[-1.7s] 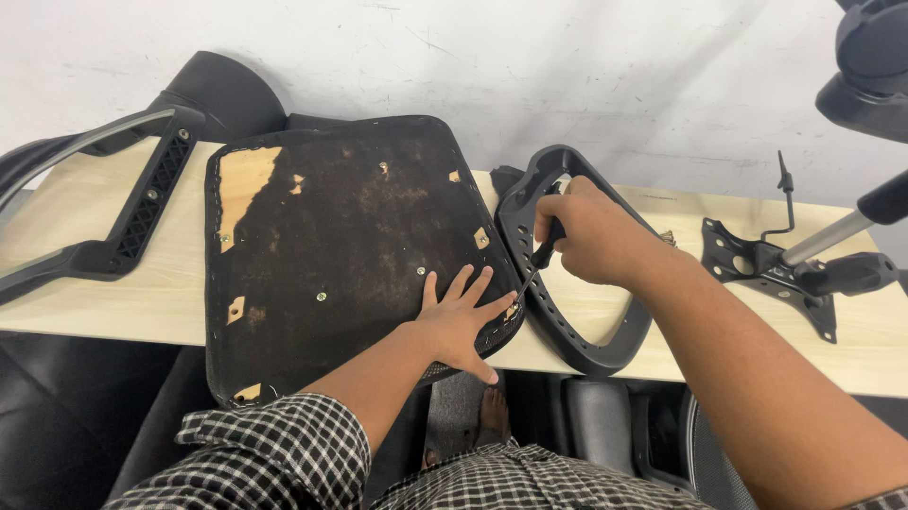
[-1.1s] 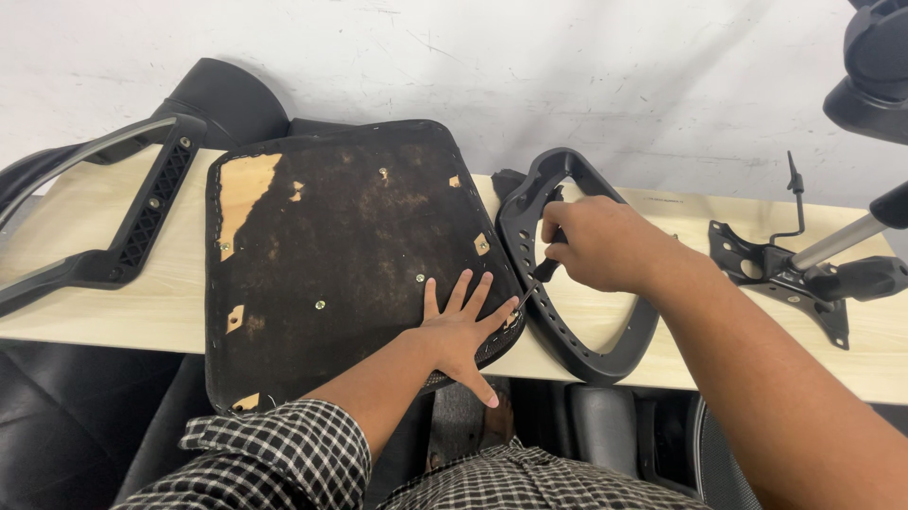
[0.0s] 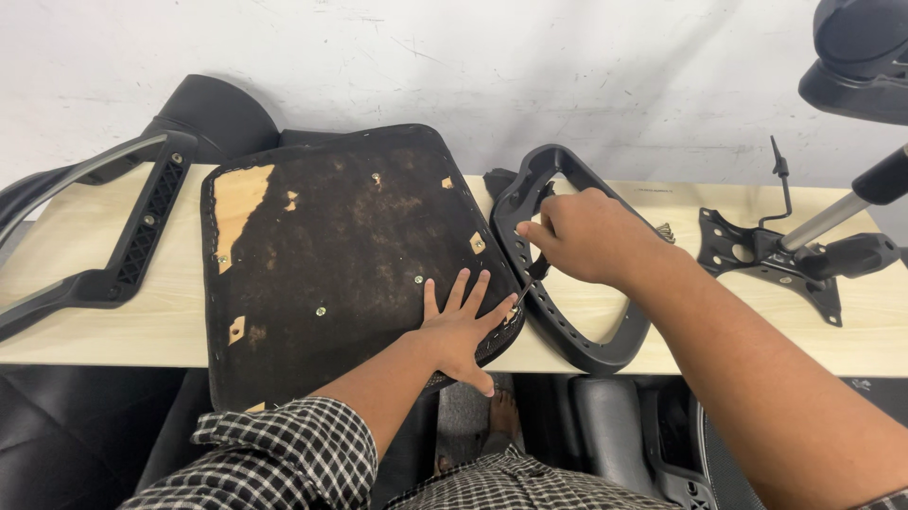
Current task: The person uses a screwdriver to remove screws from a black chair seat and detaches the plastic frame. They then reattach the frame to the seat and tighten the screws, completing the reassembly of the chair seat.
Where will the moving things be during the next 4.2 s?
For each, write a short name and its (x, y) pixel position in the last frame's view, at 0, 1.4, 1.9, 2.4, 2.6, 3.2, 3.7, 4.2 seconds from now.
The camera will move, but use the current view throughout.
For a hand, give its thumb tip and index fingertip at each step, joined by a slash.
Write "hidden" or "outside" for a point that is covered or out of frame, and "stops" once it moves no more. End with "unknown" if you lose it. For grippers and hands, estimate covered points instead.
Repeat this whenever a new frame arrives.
right hand: (529, 231)/(558, 243) (526, 250)/(529, 247) (529, 243)/(547, 242) (526, 261)/(531, 258) (517, 248)/(546, 263) (515, 255)/(545, 262) (541, 262)/(534, 231) (535, 267)/(528, 256)

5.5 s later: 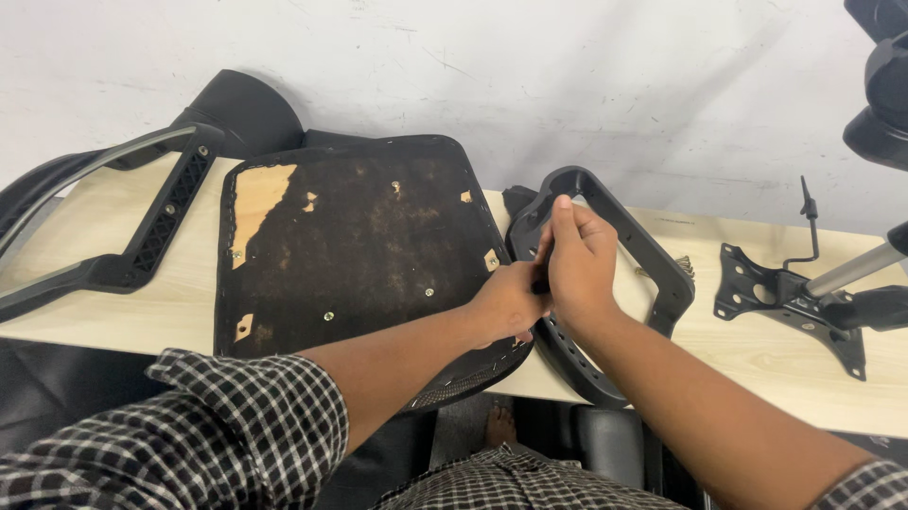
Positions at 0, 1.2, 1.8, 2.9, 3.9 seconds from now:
left hand: (559, 296)/(553, 297) (567, 276)/(565, 291) (566, 279)/(558, 299) (553, 319)/(533, 311) (468, 398)/(467, 323)
right hand: (563, 194)/(548, 242) (581, 181)/(557, 227) (568, 188)/(551, 235) (521, 261)/(556, 269) (529, 252)/(558, 268)

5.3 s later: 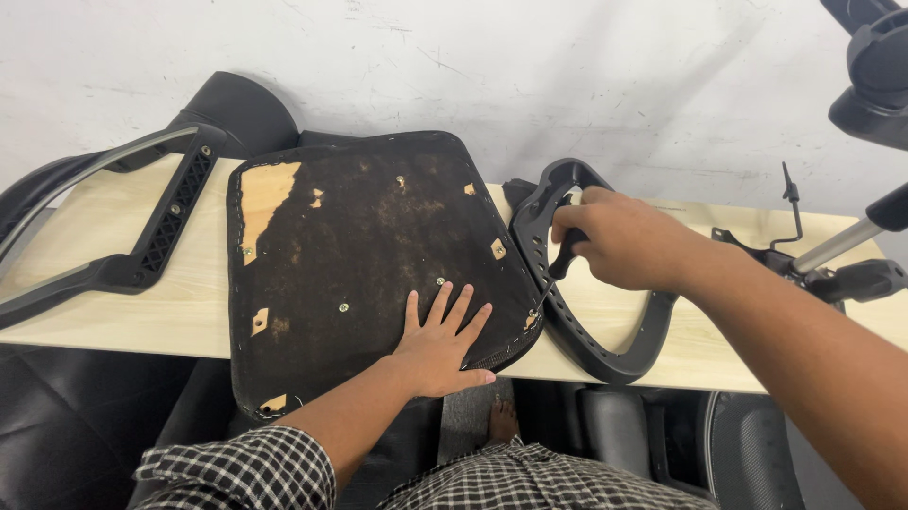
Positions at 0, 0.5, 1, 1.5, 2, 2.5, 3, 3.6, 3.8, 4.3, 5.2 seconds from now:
black-handled screwdriver: (560, 266) (563, 271) (561, 276) (587, 260) (603, 297) (583, 282) (480, 293) (457, 272) (439, 271) stops
black chair seat: (376, 269) (375, 269) (376, 267) (377, 265) (386, 269) (392, 266) (396, 273) stops
right hand: (567, 247)/(557, 235) (570, 256)/(562, 245) (567, 254)/(578, 257) (610, 249)/(610, 244) (648, 278)/(644, 282) (640, 264)/(632, 267) (537, 278)/(519, 271) (541, 297)/(530, 288) (541, 327)/(537, 316) (541, 324)/(532, 328) (540, 328)/(535, 324)

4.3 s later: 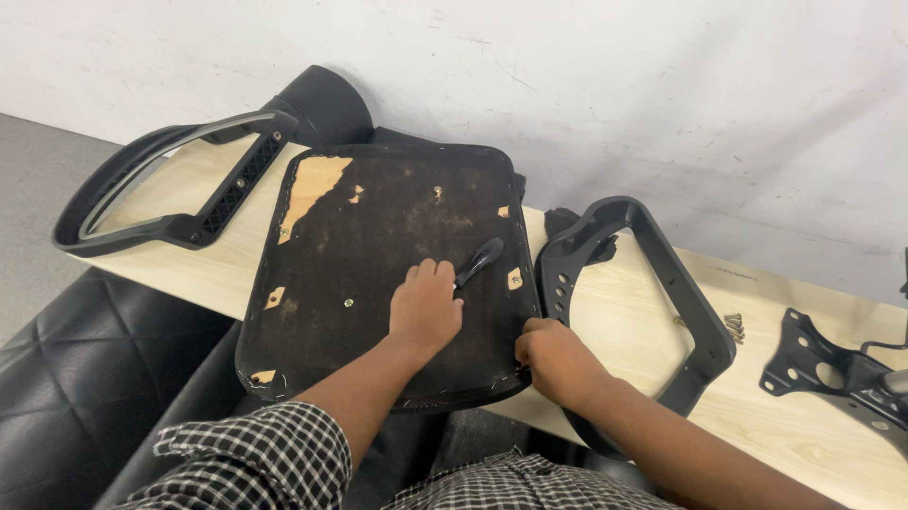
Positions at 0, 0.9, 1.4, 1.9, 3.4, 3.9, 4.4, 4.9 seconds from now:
black chair seat: (393, 273) (392, 272) (393, 272) (387, 262) (371, 254) stops
left hand: (462, 305)/(451, 288) (514, 400)/(493, 368) (516, 405)/(491, 372) (510, 387)/(489, 360) (501, 370)/(488, 345) (496, 365)/(490, 345) (501, 371)/(494, 343) (507, 366)/(499, 331)
right hand: (531, 358)/(521, 359) (530, 362)/(526, 355) (528, 354)/(529, 350) (523, 354)/(523, 352) (507, 350)/(517, 347) (511, 356)/(517, 349) (508, 360)/(509, 350) (512, 363)/(503, 345)

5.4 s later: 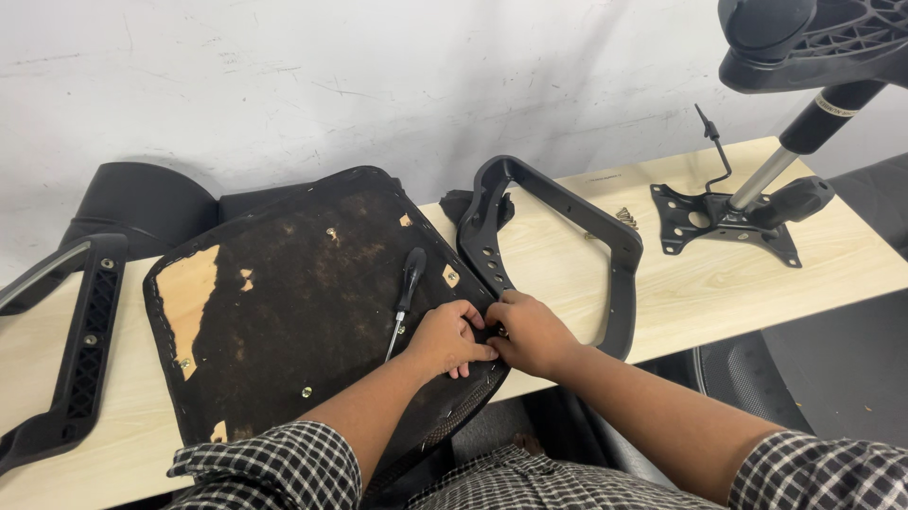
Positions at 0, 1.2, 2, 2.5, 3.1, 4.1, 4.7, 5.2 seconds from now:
black chair seat: (321, 329) (308, 303) (300, 295) stops
left hand: (494, 355)/(480, 333) (495, 328)/(485, 323) (498, 325)/(486, 327) (496, 323)/(483, 324) (489, 328)/(482, 316) stops

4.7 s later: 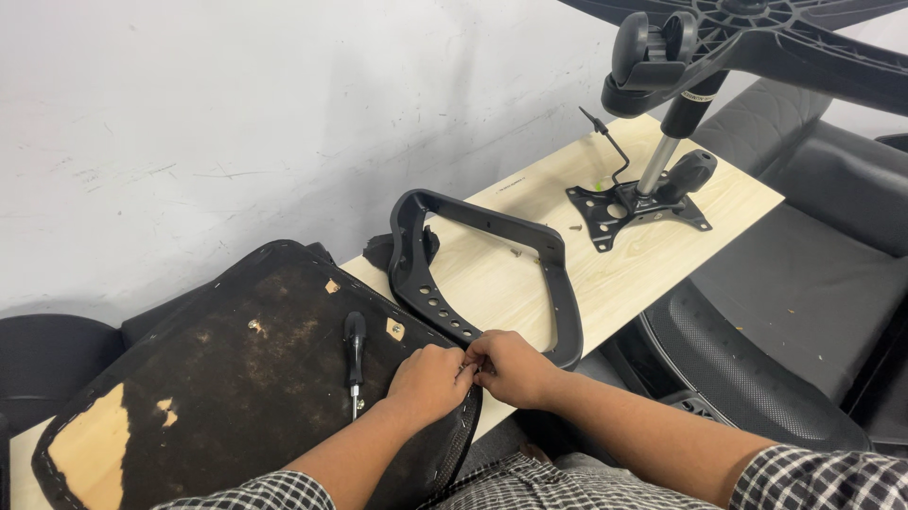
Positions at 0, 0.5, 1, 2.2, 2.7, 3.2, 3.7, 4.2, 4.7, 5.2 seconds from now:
black chair seat: (258, 414) (257, 413) (256, 413) (260, 415) (263, 413) (264, 413) (262, 416) (269, 414) (269, 424) (281, 439)
left hand: (470, 369)/(457, 374) (470, 374)/(452, 371) (470, 370)/(456, 374) (461, 365)/(453, 374) (447, 376)/(441, 368) (445, 373)/(444, 364) (443, 376)/(441, 363) (453, 388)/(445, 362) (450, 398)/(439, 375) (474, 409)/(462, 405)
right hand: (477, 381)/(471, 367) (477, 382)/(469, 365) (477, 383)/(473, 368) (466, 383)/(467, 373) (471, 379)/(459, 379) (468, 377)/(454, 373) (470, 380)/(460, 381) (473, 382)/(462, 386) (465, 389)/(456, 381) (477, 392)/(471, 386)

